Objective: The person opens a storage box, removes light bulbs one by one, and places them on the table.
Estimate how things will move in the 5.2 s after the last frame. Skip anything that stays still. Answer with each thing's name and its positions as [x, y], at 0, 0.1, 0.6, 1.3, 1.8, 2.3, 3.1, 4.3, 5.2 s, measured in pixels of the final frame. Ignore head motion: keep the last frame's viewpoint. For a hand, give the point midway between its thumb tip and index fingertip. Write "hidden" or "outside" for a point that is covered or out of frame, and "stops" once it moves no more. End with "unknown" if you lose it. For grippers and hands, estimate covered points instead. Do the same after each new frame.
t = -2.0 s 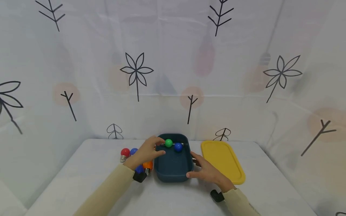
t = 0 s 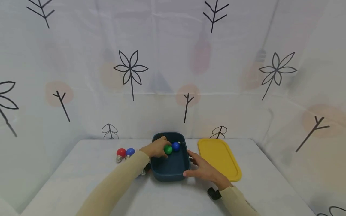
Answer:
green light bulb: [168, 149] [169, 151] [169, 157] [169, 158] [161, 153] [148, 157] [128, 165] [124, 170] [124, 170]
left hand: [175, 152] [176, 154] [177, 161] [177, 161] [170, 155] [157, 159] [136, 167] [133, 171] [133, 171]

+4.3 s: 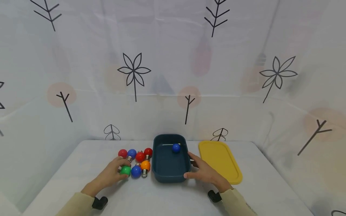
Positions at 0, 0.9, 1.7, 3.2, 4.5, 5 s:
left hand: [134, 172] [134, 171] [138, 159] [181, 146] [188, 151] [188, 152]

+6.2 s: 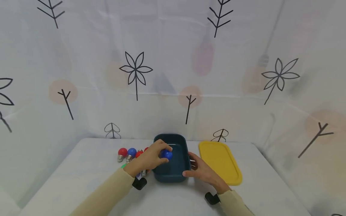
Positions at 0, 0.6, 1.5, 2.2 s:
blue light bulb: [167, 155] [150, 163] [117, 167] [114, 169]
left hand: [175, 157] [157, 164] [125, 168] [121, 170]

